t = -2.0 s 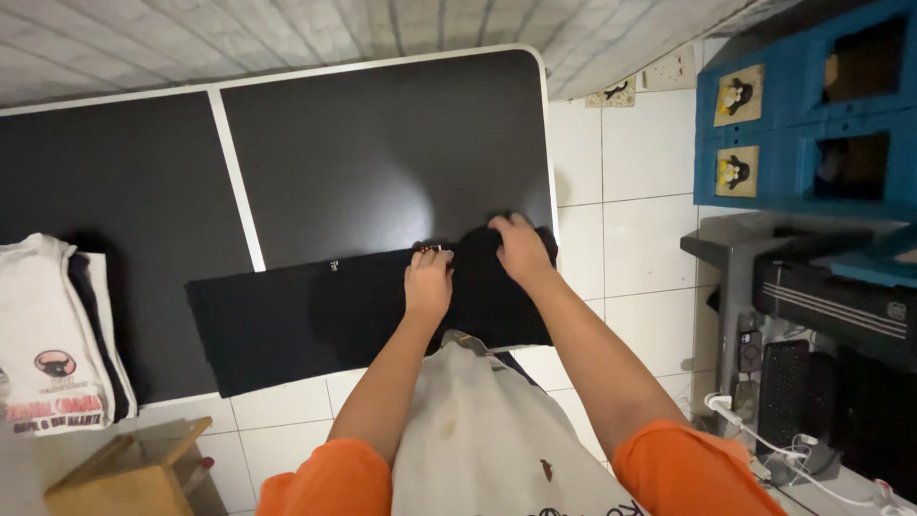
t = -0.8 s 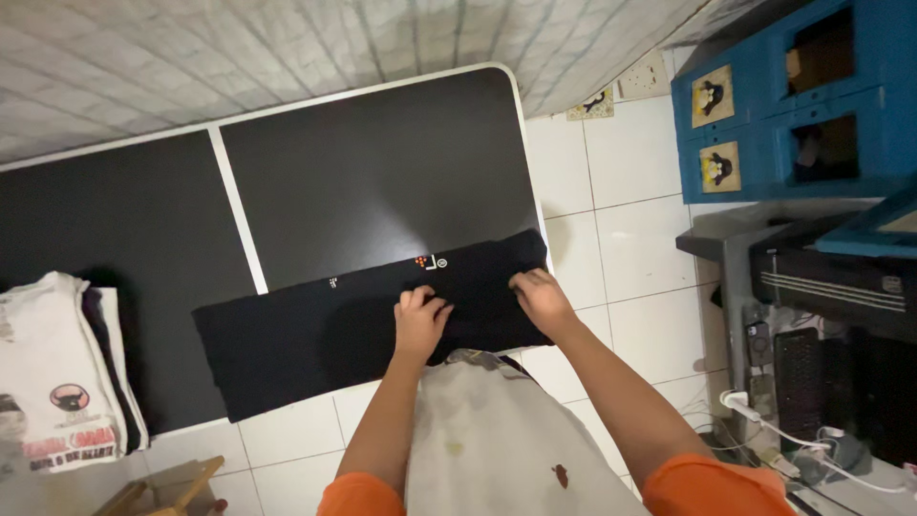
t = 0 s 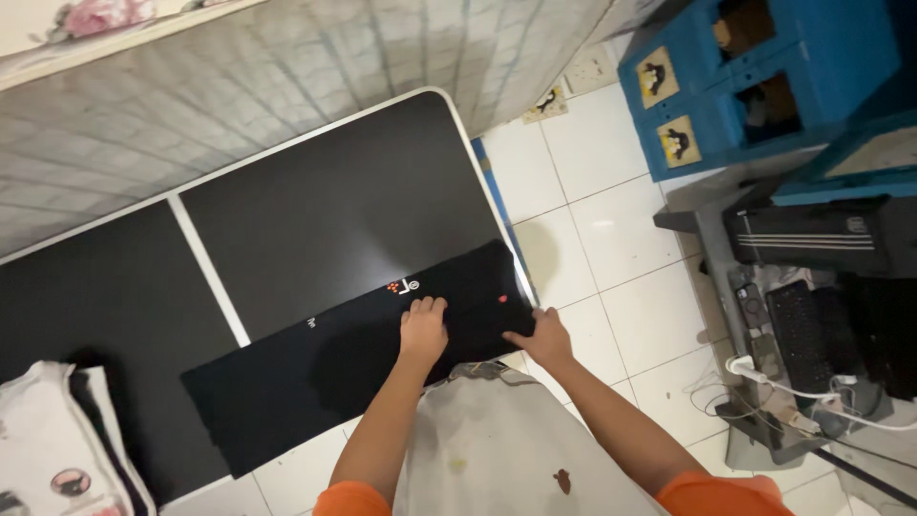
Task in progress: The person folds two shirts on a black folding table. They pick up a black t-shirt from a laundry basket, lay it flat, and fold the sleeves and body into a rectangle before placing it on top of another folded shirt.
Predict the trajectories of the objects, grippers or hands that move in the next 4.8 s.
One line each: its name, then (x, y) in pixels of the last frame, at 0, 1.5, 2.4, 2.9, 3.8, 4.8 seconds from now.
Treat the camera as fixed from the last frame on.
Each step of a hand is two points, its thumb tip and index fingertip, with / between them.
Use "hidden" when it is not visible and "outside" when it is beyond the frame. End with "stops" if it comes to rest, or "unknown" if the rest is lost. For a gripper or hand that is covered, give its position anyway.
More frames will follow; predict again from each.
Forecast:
black t-shirt with OXYGEN print: (358, 354) (373, 371) (281, 383) (280, 383) (327, 344) outside
left hand: (436, 326)/(443, 307) (454, 299)/(454, 281) (228, 390)/(213, 356) (230, 398)/(199, 362) (324, 393)/(299, 384) outside
right hand: (505, 335)/(532, 316) (481, 381)/(485, 357) (245, 456)/(240, 433) (285, 426)/(258, 379) (379, 386)/(385, 343) (279, 487)/(278, 490)

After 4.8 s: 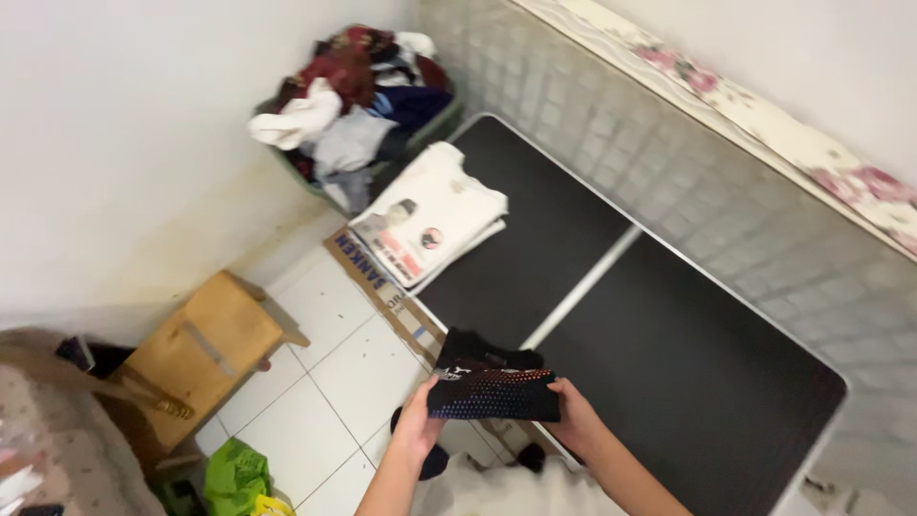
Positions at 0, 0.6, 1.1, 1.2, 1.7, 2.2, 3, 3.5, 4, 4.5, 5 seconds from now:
black t-shirt with OXYGEN print: (494, 384) (337, 325) (303, 256) (310, 234) (396, 134) (418, 193) (415, 188) (411, 174) stops
light grey garment: (351, 148) (351, 148) (351, 148) (351, 148) (351, 148) (351, 148) (351, 148) (351, 148) (351, 148) (340, 112) (307, 110)
left hand: (433, 376)/(448, 376) (261, 328)/(277, 321) (227, 231)/(249, 228) (239, 207)/(261, 204) (322, 110)/(340, 107) (363, 198)/(362, 192) (344, 197)/(358, 176) (329, 180)/(335, 179) (276, 121)/(275, 105) (261, 103)/(268, 81) (255, 67)/(256, 63)
right hand: (552, 384)/(533, 380) (385, 311)/(373, 309) (339, 245)/(332, 245) (341, 224)/(335, 224) (406, 168)/(408, 157) (408, 237)/(405, 244) (396, 235)/(402, 241) (378, 236)/(386, 209) (348, 148)/(354, 131) (321, 122)/(314, 91) (314, 128)/(319, 107)

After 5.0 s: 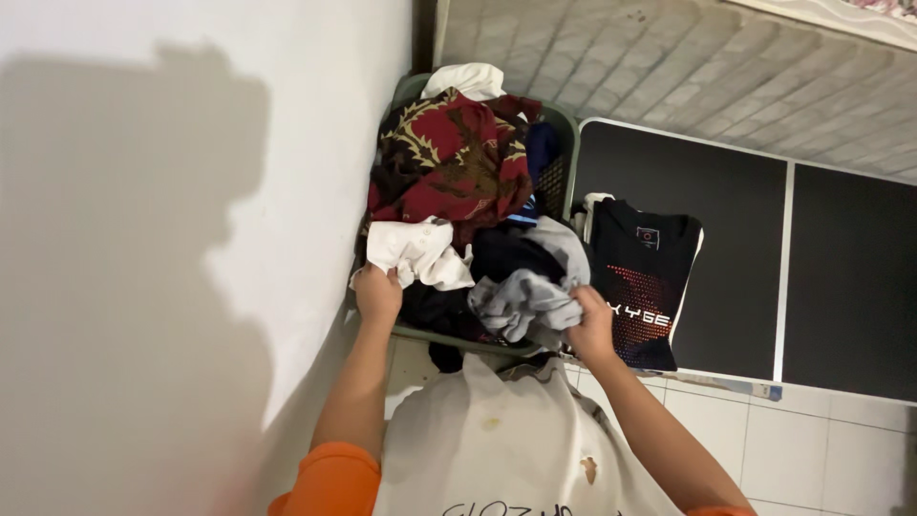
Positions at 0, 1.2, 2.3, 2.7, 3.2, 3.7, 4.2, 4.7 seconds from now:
plain black t-shirt: (504, 258) (504, 258) (504, 258) (504, 258) (544, 263) (555, 211) (516, 230) (724, 333)
light grey garment: (530, 298) (421, 255) (421, 192) (434, 190) (405, 164) stops
crumpled white garment: (415, 254) (361, 281) hidden hidden hidden hidden hidden hidden
left hand: (393, 268)/(387, 260) (468, 242)/(413, 191) (412, 229)/(373, 206) (436, 243)/(384, 196) (523, 304)/(505, 247) (480, 179)/(477, 162) (467, 195)/(506, 196) (504, 245)/(541, 242)
right hand: (565, 319)/(567, 296) (481, 308)/(479, 258) (527, 284)/(534, 259) (545, 264)/(554, 247) (593, 254)/(547, 250) (697, 229)/(657, 219) (540, 269)/(534, 253) (867, 371)/(861, 344)

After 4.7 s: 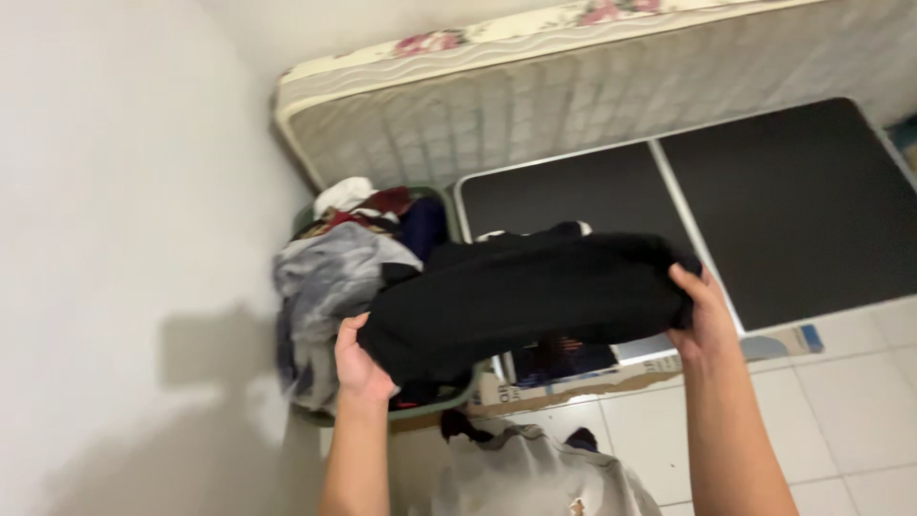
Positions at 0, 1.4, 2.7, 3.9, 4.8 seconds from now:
plain black t-shirt: (523, 298) outside outside outside outside
left hand: (360, 313)/(389, 297) (817, 205)/(835, 196) outside outside (838, 159)/(832, 147)
right hand: (677, 269)/(668, 250) outside outside outside outside

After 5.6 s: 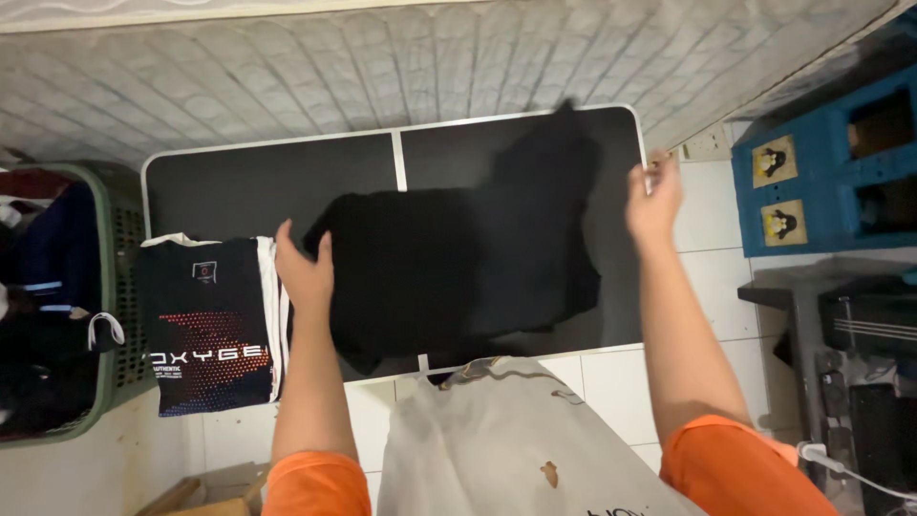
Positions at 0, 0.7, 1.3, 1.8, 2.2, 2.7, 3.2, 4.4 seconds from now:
plain black t-shirt: (458, 265) (451, 271) (455, 241) (472, 235) (477, 280) (470, 260) (461, 265) (471, 264)
left hand: (326, 236)/(293, 226) (368, 347)/(355, 350) (330, 289)/(317, 281) (356, 304)/(348, 306) (234, 228)/(234, 234) (363, 262)/(337, 251) (379, 355)/(348, 352) (373, 364)/(374, 368)
right hand: (636, 170)/(654, 153) (530, 317)/(538, 312) (649, 253)/(627, 249) (673, 290)/(659, 296) (915, 190)/(876, 161) (584, 220)/(600, 202) (583, 314)/(600, 306) (592, 350)/(593, 342)

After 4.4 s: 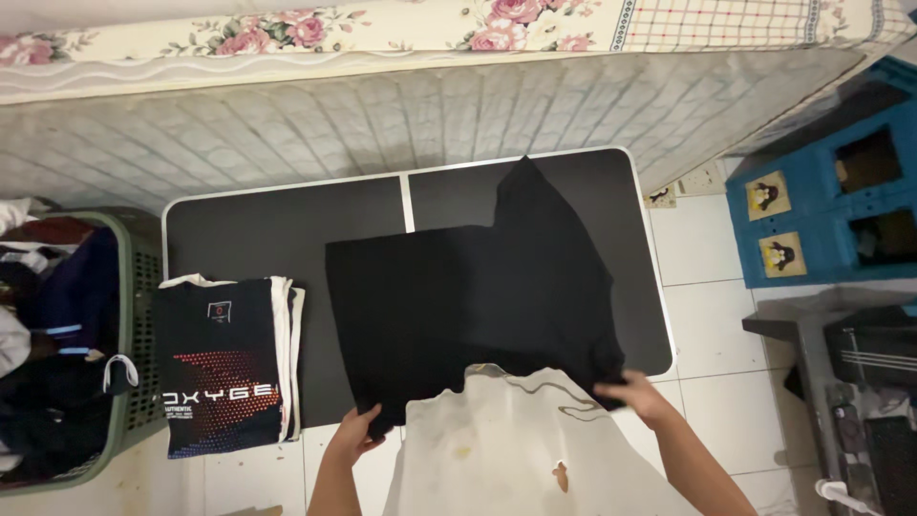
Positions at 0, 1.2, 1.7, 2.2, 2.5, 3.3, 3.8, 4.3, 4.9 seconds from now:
plain black t-shirt: (476, 304) (515, 187) (503, 257) (500, 284) (503, 287) (500, 312) (491, 276) (483, 271) (491, 296)
left hand: (380, 407)/(381, 410) (307, 245)/(314, 211) (381, 337)/(363, 335) (402, 385)/(390, 383) (390, 385)/(383, 387) (383, 406)/(385, 418) (364, 353)/(375, 355) (381, 370)/(362, 374) (378, 395)/(367, 396)
right hand: (598, 389)/(599, 380) (720, 207)/(737, 182) (634, 321)/(648, 315) (619, 362)/(634, 354) (629, 387)/(621, 374) (648, 401)/(654, 391) (641, 293)/(646, 275) (621, 318)/(636, 313) (640, 343)/(654, 352)

